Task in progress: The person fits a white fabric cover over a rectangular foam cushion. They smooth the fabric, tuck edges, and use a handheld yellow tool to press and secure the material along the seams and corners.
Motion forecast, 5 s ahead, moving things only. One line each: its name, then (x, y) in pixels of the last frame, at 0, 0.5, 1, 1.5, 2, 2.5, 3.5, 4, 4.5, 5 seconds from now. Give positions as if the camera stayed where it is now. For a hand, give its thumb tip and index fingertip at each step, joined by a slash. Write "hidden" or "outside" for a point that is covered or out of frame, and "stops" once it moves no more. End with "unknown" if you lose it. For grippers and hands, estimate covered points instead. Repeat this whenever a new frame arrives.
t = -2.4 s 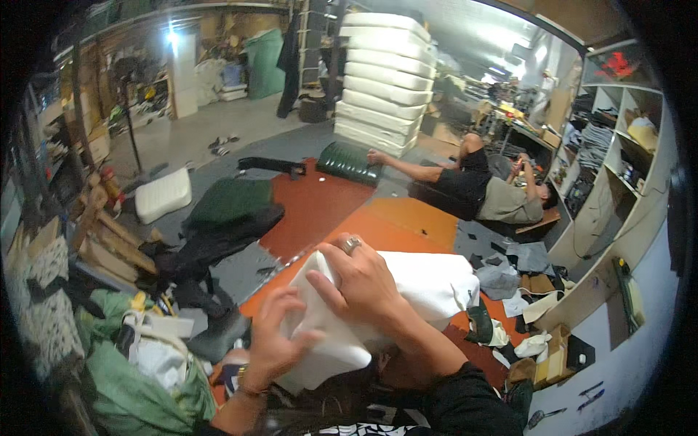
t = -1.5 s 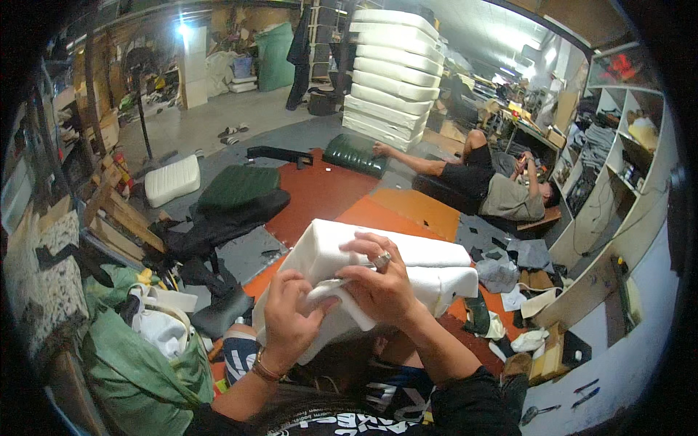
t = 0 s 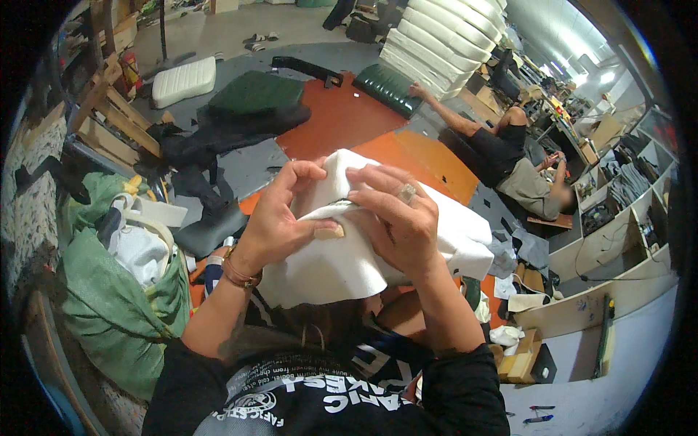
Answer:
cushion with white cover: (365, 242) (363, 242) (365, 244) (361, 240) (357, 252) (345, 256) (354, 254) (353, 282) (350, 273) (351, 274)
left hand: (338, 232)/(321, 178) (348, 275)/(308, 219) (320, 229)/(302, 167) (315, 222)/(314, 172) (320, 201)/(331, 179) (320, 211)/(327, 187) (324, 190)/(336, 187) (352, 242)/(347, 249) (336, 217)/(342, 229) (298, 229)/(321, 229)
right hand: (352, 213)/(351, 192) (338, 201)/(322, 153) (319, 209)/(314, 160) (364, 226)/(352, 198) (362, 215)/(354, 190) (369, 231)/(345, 197) (373, 188)/(376, 187) (376, 244)/(378, 259) (361, 237)/(357, 237) (337, 227)/(347, 239)

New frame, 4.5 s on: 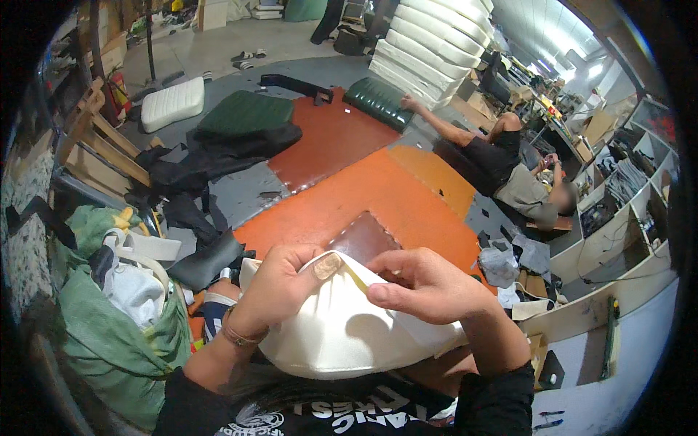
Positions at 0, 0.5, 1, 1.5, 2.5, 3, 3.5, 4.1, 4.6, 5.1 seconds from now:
cushion with white cover: (354, 322) (355, 324) (355, 329) (379, 326) (368, 335) (356, 323) (342, 323) (349, 331) (349, 333) (348, 310)
yellow pneumatic staple gun: hidden hidden hidden hidden (557, 264) (404, 230) (375, 235) (386, 234) (355, 250) (462, 198)
left hand: (336, 263)/(343, 273) (297, 292)/(322, 280) (306, 287)/(320, 304) (304, 272)/(312, 303) (320, 278)/(325, 303) (303, 285)/(316, 319) (315, 306)/(325, 267) (341, 286)/(370, 260) (344, 305)/(376, 270) (321, 270)/(323, 238)
right hand: (365, 290)/(360, 283) (338, 273)/(349, 282) (509, 241)/(503, 240) (401, 373)/(398, 374) (546, 292)/(551, 274) (413, 283)/(416, 217) (384, 276)/(370, 217) (392, 282)/(379, 215) (375, 288)/(362, 233) (461, 241)/(464, 204)

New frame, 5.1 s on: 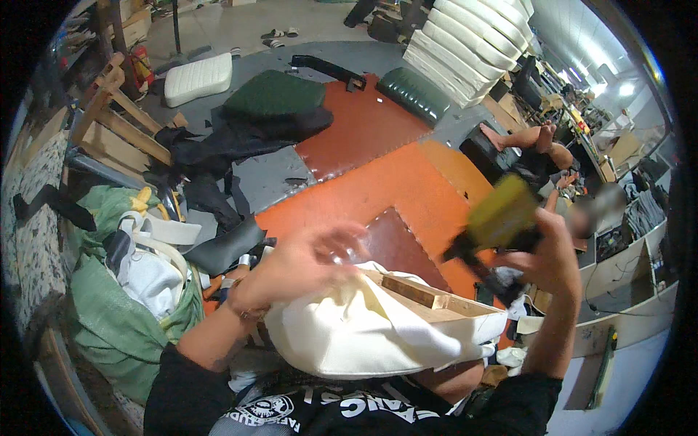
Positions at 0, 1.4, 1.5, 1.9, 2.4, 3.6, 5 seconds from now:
cushion with white cover: (376, 325) (453, 266) (451, 269) (459, 283) (389, 226) (354, 220) (412, 260)
left hand: (354, 285)/(357, 249) (325, 198)/(348, 191) (311, 230)/(343, 232) (334, 227)/(368, 226) (403, 113)/(404, 138) (490, 265)/(474, 255) (458, 283)/(443, 280)
right hand: (491, 269)/(500, 232) (573, 243)/(551, 233) (575, 260)/(555, 248) (574, 292)/(560, 276) (466, 277)/(451, 265) (488, 272)/(481, 262) (425, 303)/(443, 296)

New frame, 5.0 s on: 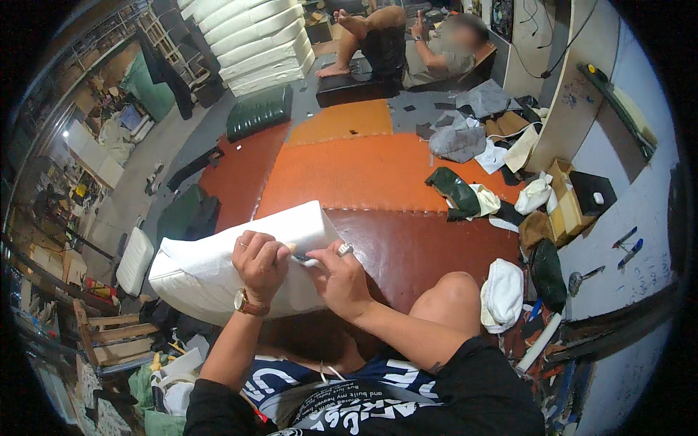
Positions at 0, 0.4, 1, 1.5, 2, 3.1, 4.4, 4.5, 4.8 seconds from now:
cushion with white cover: (229, 267) (229, 268) (245, 268) (238, 262) (246, 258) (248, 259) (247, 264) (245, 262) (254, 261)
left hand: (289, 241)/(279, 251) (312, 229)/(306, 229) (315, 204)/(315, 212) (307, 218)/(297, 224) (319, 191)/(306, 195) (316, 181)/(303, 196) (306, 242)/(298, 208) (305, 267)/(300, 222) (282, 282)/(300, 246)
right hand: (308, 274)/(312, 255) (313, 259)/(313, 244) (322, 242)/(325, 235) (322, 231)/(320, 214) (324, 225)/(326, 219) (324, 212)/(331, 215) (321, 220)/(314, 199) (321, 220)/(313, 200) (318, 209)/(304, 200)

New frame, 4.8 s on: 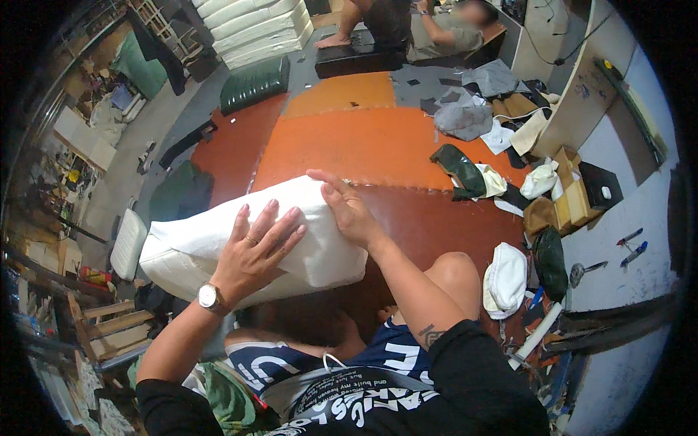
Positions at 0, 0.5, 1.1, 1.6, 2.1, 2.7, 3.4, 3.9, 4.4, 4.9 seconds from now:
cushion with white cover: (251, 245) (254, 250) (254, 250) (255, 251) (264, 254) (267, 254) (267, 263) (263, 262) (252, 251) (251, 240)
left hand: (282, 266)/(302, 228) (279, 225)/(307, 212) (287, 227)/(319, 204) (289, 219)/(314, 196) (293, 201)/(308, 185) (301, 188)/(302, 180) (322, 210)/(303, 208) (322, 192)/(307, 193) (327, 205)/(317, 166) (344, 203)/(329, 174)
right hand: (323, 187)/(307, 176) (323, 185)/(307, 174) (327, 185)/(318, 171) (338, 219)/(333, 207) (338, 200)/(326, 188) (333, 187)/(323, 184) (337, 211)/(328, 197) (335, 190)/(330, 190) (332, 187)/(325, 189) (341, 176)/(341, 194)

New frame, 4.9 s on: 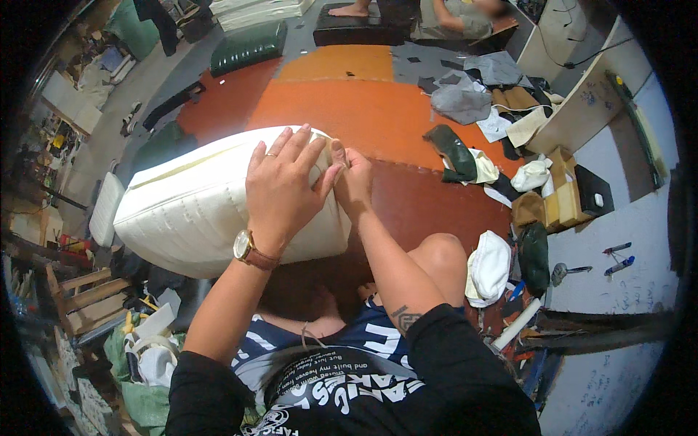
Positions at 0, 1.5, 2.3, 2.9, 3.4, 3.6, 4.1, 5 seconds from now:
cushion with white cover: (229, 205) (233, 250) (231, 196) (239, 181) (281, 205) (277, 203) (246, 172) (235, 172)
left hand: (333, 170)/(320, 138) (339, 293)/(297, 222) (351, 172)/(330, 125) (197, 225)/(182, 216) (237, 269)/(259, 258) (221, 275)/(243, 257) (163, 167)/(185, 188) (158, 189)/(168, 210)
right hand: (332, 142)/(329, 162) (314, 201)/(312, 200) (352, 163)/(341, 147) (361, 118)/(342, 121) (384, 146)/(371, 149) (380, 160)/(378, 167) (364, 203)/(356, 216) (337, 94)/(345, 65)

